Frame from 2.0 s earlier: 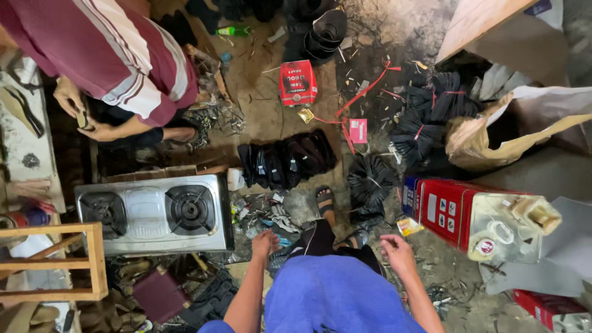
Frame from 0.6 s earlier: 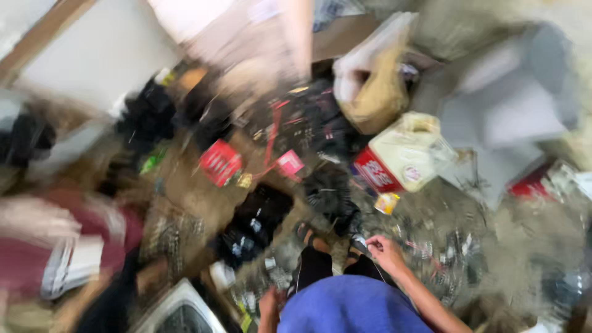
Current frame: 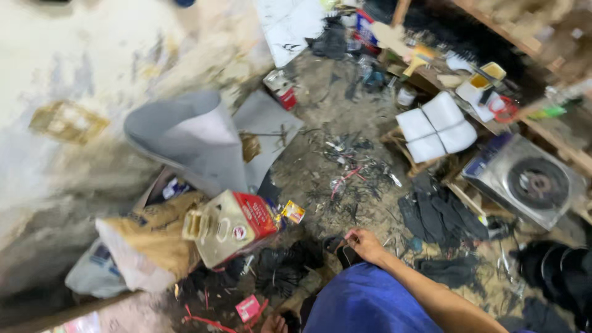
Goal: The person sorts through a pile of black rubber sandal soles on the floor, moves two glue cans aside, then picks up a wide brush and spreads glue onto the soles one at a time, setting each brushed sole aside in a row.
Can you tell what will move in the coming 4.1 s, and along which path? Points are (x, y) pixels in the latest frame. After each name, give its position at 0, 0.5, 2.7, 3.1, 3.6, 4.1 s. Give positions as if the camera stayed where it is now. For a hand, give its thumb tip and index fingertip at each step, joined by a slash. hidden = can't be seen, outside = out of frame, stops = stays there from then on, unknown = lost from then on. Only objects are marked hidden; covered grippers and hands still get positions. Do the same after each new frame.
wide wooden brush with green tip: (418, 59) (418, 59) (429, 48) (438, 67) (442, 76) (445, 76)
left hand: (276, 301)/(279, 296) (289, 260)/(292, 253) (316, 136)/(314, 140) (316, 144)/(314, 148) (419, 75)/(430, 87) (444, 34)/(448, 30)
right hand: (345, 239)/(343, 237) (380, 242)/(379, 237) (418, 61)/(416, 65) (428, 80)/(426, 84) (434, 97)/(431, 100) (437, 97)/(432, 99)

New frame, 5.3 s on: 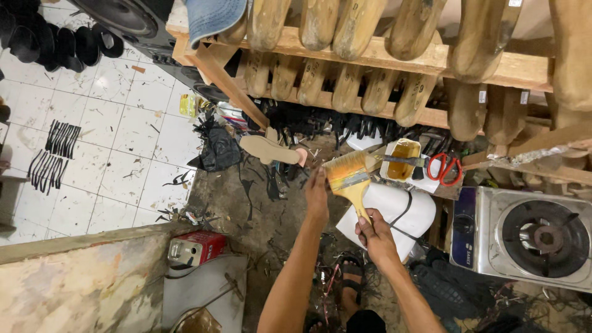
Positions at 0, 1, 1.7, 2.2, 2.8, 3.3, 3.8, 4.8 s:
wide wooden brush with green tip: (351, 181) outside outside outside outside (364, 294) (365, 298) (330, 301)
stack of black rubber soles: (442, 291) (442, 291) (442, 291) (442, 291) (442, 291) (442, 291) (428, 294) (430, 281)
left hand: (321, 169)/(325, 163) outside outside outside outside (359, 294)/(358, 291) (359, 298)/(360, 293) (322, 313)/(323, 305)
right hand: (360, 217)/(358, 218) outside outside outside outside (422, 295)/(420, 285) (413, 289)/(431, 272) (430, 292)/(454, 278)

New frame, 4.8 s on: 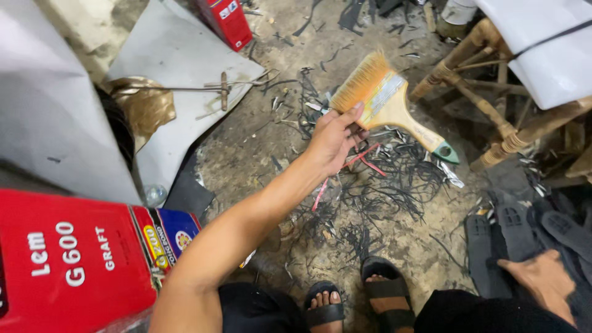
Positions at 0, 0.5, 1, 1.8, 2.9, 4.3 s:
wide wooden brush with green tip: (384, 97) (261, 99) (213, 163) (279, 165) (321, 213) (277, 170)
stack of black rubber soles: (502, 252) (418, 194) (278, 219) (276, 222) (277, 236) (244, 229)
left hand: (357, 108)/(360, 109) (242, 115)/(250, 114) (198, 177)/(204, 176) (250, 221)/(258, 197) (260, 254)/(274, 204) (260, 219)/(269, 197)
right hand: (500, 261)/(562, 261) (414, 198)/(420, 169) (253, 237)/(259, 201) (266, 158)/(268, 160) (318, 221)/(309, 219) (276, 178)/(277, 174)

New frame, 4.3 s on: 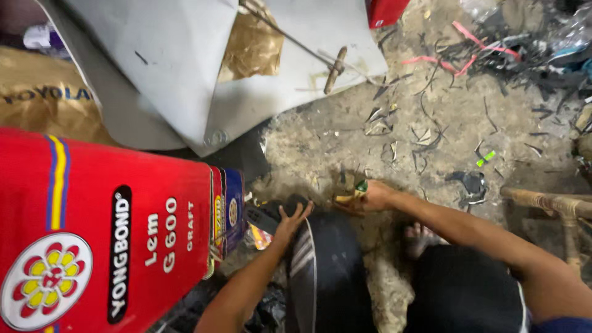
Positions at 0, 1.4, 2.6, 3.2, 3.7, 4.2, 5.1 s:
wide wooden brush with green tip: (352, 198) (296, 202) (346, 185) (343, 194) (356, 306) (343, 226) (419, 113)
stack of black rubber soles: (280, 213) (298, 240) (303, 240) outside outside outside outside
yellow snack wrapper: (260, 237) (260, 237) (260, 237) (260, 237) (260, 237) (331, 233) (415, 100)
left hand: (301, 217)/(322, 204) (350, 327)/(329, 328) (310, 252)/(308, 256) outside outside (332, 330)/outside (329, 326)/outside
right hand: (347, 207)/(348, 199) (296, 199)/(296, 198) (348, 180)/(347, 184) (344, 190)/(342, 188) (370, 304)/(357, 303) (367, 210)/(343, 220) (415, 114)/(418, 109)

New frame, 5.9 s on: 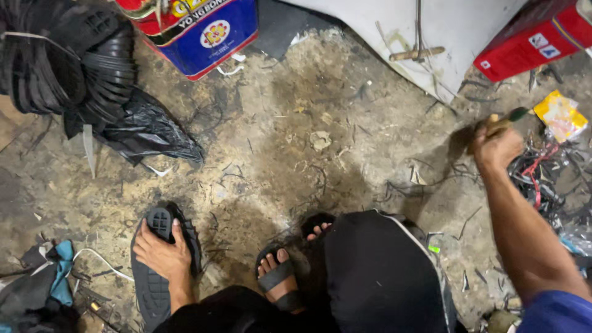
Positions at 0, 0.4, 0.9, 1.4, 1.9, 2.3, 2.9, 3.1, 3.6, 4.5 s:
wide wooden brush with green tip: (483, 132) (411, 192) (261, 192) (450, 121) (405, 134) (400, 126) (291, 62) (255, 162) (276, 94) (278, 79)
stack of black rubber soles: (162, 268) (167, 267) (156, 280) (140, 285) stops
black rubber sole: hidden (160, 258) (176, 225) (198, 222) (163, 219) (263, 122) (272, 128) (272, 124) (271, 133) (270, 131)
left hand: (178, 220)/(144, 220) (173, 230)/(142, 230) (195, 216)/(161, 209) (179, 202)/(164, 200) (134, 218)/(135, 210) (238, 166)/(228, 151) (268, 192)/(265, 171) (268, 194)/(264, 171) (268, 196)/(265, 172) (272, 197)/(266, 172)
right hand: (474, 127)/(470, 129) (430, 189)/(439, 186) (267, 191)/(271, 181) (431, 120)/(442, 125) (400, 135)/(404, 142) (394, 131)/(399, 123) (272, 89)/(279, 88) (248, 131)/(254, 126) (259, 108)/(273, 98) (261, 98)/(280, 95)

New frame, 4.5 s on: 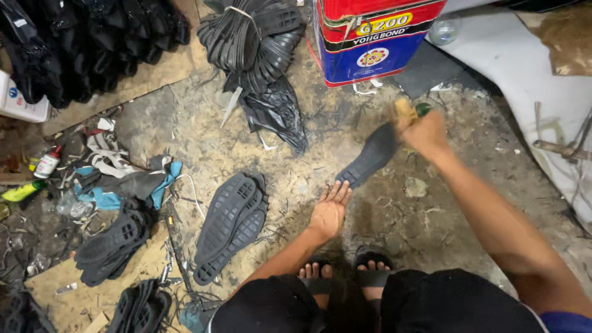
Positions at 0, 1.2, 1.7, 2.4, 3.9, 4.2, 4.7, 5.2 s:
wide wooden brush with green tip: (407, 115) (375, 162) (396, 157) (393, 202) (400, 184) (400, 182) (406, 177) (369, 180)
black rubber sole: (370, 156) (374, 151) (370, 155) (364, 173) stops
left hand: (341, 214)/(348, 190) (340, 212)/(348, 189) (346, 201)/(350, 187) (312, 221)/(324, 198) (325, 263)/(326, 254) (324, 274)/(323, 265) (277, 227)/(276, 210) (338, 210)/(336, 190)
right hand: (383, 124)/(400, 129) (368, 160)/(373, 151) (384, 164)/(391, 159) (391, 205)/(403, 208) (401, 185)/(406, 185) (402, 185)/(409, 185) (409, 179)/(413, 175) (369, 182)/(376, 174)

